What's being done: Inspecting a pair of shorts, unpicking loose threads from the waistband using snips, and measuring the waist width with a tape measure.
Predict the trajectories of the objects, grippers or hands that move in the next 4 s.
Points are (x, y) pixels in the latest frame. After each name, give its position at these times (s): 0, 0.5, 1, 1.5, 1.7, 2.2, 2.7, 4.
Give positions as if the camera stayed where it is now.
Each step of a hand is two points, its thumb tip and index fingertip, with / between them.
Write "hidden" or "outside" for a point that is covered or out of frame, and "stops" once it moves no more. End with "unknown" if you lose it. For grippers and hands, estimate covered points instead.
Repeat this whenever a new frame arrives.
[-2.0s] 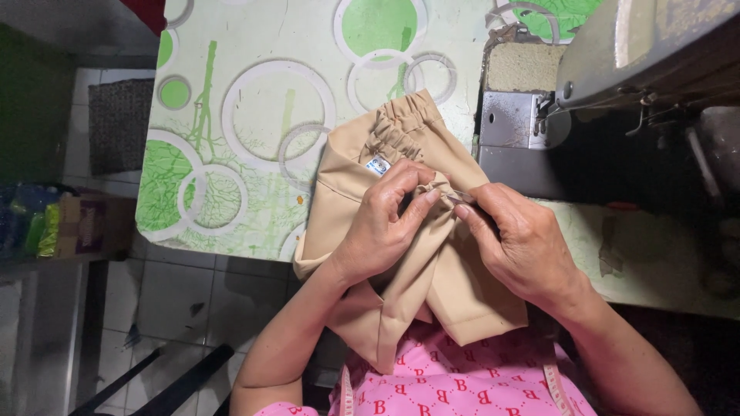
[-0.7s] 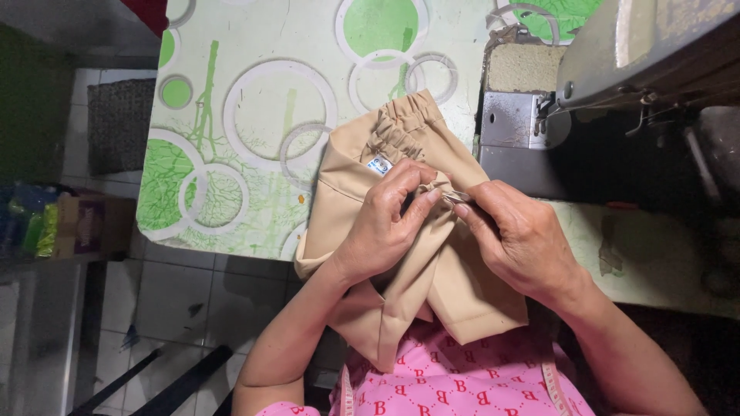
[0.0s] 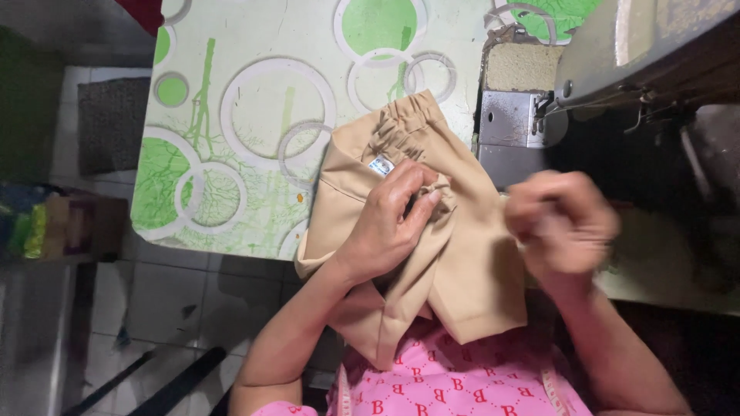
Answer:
beige shorts: (422, 237) (415, 253) (419, 260) (422, 262) (424, 262) (419, 282) (398, 300) (416, 243)
blue-handled thread snips: (487, 210) (509, 220) (511, 211) (496, 212) (480, 223) (514, 234) (512, 193) (480, 222)
left hand: (436, 191)/(437, 192) (437, 190)/(448, 196) (438, 183)/(451, 198) (444, 188)/(449, 199) (441, 189)/(446, 197) (421, 212)/(421, 213) (341, 221)/(353, 219) (401, 255)/(407, 261)
right hand: (531, 202)/(529, 210) (454, 225)/(477, 197) (470, 190)/(477, 192) (458, 194)/(472, 195) (455, 202)/(472, 203) (464, 211)/(476, 216) (492, 184)/(493, 183) (449, 222)/(436, 211)

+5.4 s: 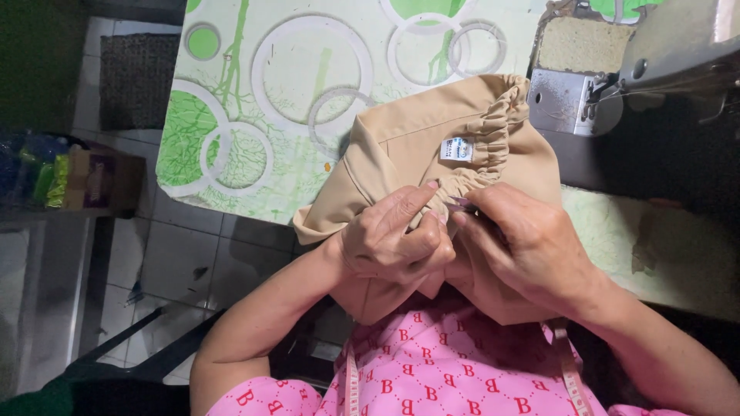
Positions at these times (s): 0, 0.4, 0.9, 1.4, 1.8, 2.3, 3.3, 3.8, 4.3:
blue-handled thread snips: (467, 207) (472, 207) (471, 208) (464, 204) (469, 203) (461, 202) (484, 207) (494, 211) (492, 214)
left hand: (445, 221)/(438, 230) (448, 215)/(437, 233) (447, 218)/(437, 234) (443, 225)/(436, 232) (446, 227)/(439, 233) (444, 226)/(437, 229) (446, 215)/(441, 218) (440, 239)/(438, 232) (437, 218)/(436, 230)
right hand: (459, 220)/(469, 217) (466, 223)/(469, 208) (466, 221)/(469, 206) (457, 215)/(462, 208) (465, 219)/(469, 204) (438, 242)/(459, 223) (498, 201)/(475, 190) (491, 182)/(495, 190) (490, 187)/(492, 191)

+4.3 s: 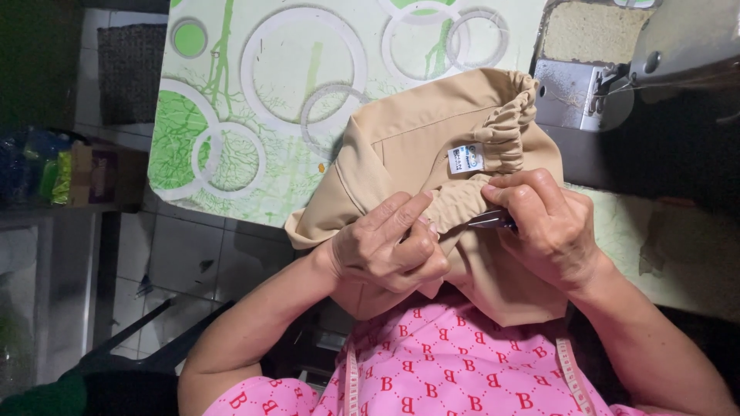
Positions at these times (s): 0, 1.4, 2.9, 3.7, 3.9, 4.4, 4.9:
beige shorts: (445, 199) (446, 224) (444, 231) (484, 237) (488, 228) (489, 222) (486, 216)
blue-handled thread snips: (493, 221) (553, 153) (534, 161) (587, 106) (597, 113) (567, 105) (516, 151)
left hand: (433, 231)/(433, 242) (432, 186)/(418, 161) (443, 201)/(447, 189) (522, 122)/(523, 101) (504, 136)/(513, 81) (518, 131)/(533, 100) (499, 108)/(504, 98)
right hand: (491, 192)/(493, 197) (502, 165)/(501, 163) (486, 179)/(484, 165) (523, 131)/(522, 112) (532, 126)/(536, 122) (510, 112)/(506, 94) (507, 168)/(506, 148)

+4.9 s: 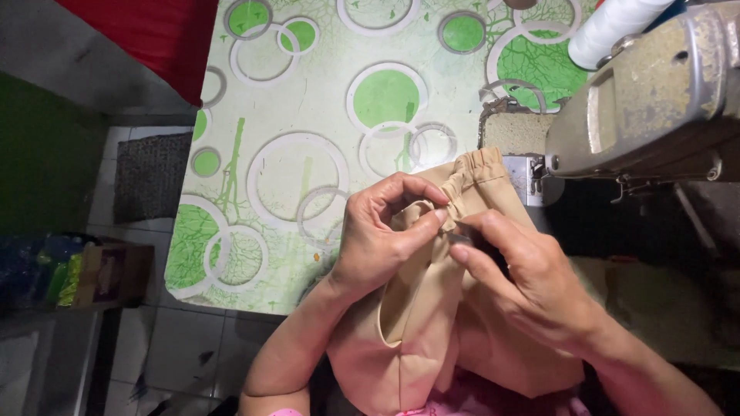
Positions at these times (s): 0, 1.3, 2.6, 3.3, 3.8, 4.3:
blue-handled thread snips: (462, 239) (466, 222) (480, 228) (476, 238) (494, 233) (468, 234)
right hand: (457, 253)/(456, 237) (465, 235)/(468, 229) (470, 238)/(474, 235) (479, 240)/(467, 227) (458, 232)/(463, 225) (467, 250)/(477, 244)

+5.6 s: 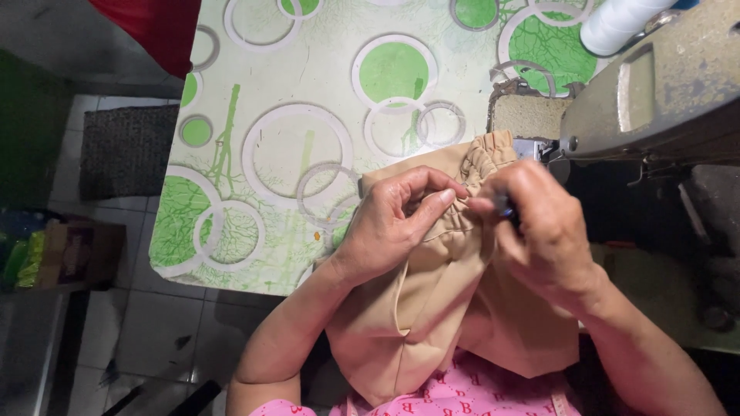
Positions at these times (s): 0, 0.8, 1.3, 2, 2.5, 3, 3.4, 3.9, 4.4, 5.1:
beige shorts: (445, 277) (454, 277) (451, 277) (452, 279) (450, 267) (450, 265) (451, 269) (448, 256) (450, 250) (449, 260)
blue-handled thread snips: (503, 205) (526, 206) (506, 215) (524, 184) (533, 164) (534, 165) (531, 165) (542, 104) (529, 98) (488, 103)
left hand: (451, 194)/(463, 196) (455, 195)/(463, 196) (452, 195)/(461, 195) (461, 212)/(455, 183) (445, 204)/(447, 199) (445, 207)/(443, 203) (456, 192)/(453, 192) (462, 114)/(457, 104) (436, 145)/(444, 133) (451, 151)/(455, 136)
right hand: (499, 200)/(494, 202) (497, 204)/(511, 212) (480, 205)/(492, 205) (485, 203)/(489, 201) (495, 174)/(497, 179) (497, 177)/(498, 183) (492, 168)/(491, 180) (482, 103)/(488, 101) (471, 102)/(477, 101) (442, 120)/(441, 103)

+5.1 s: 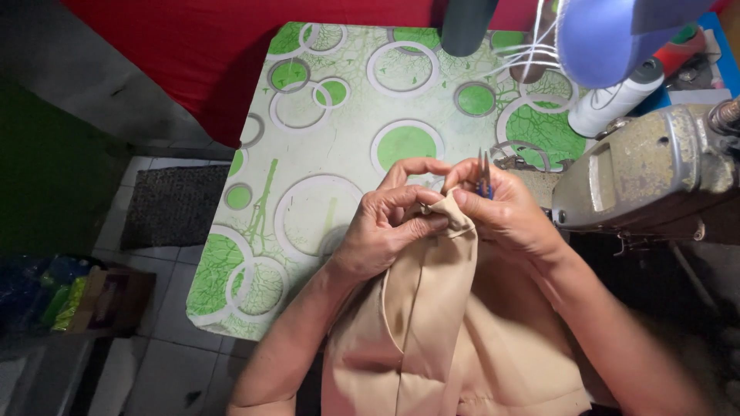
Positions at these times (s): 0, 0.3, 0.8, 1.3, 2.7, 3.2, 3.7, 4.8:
beige shorts: (453, 318) (456, 315) (457, 310) stops
blue-handled thread snips: (484, 181) (494, 190) (487, 223) (483, 225) (478, 224) (479, 226) (472, 233) (478, 230)
right hand: (446, 194)/(445, 180) (448, 200)/(459, 176) (478, 235)/(478, 231) (477, 235)/(476, 222) (477, 234)/(475, 223) (475, 228)/(473, 232) stops

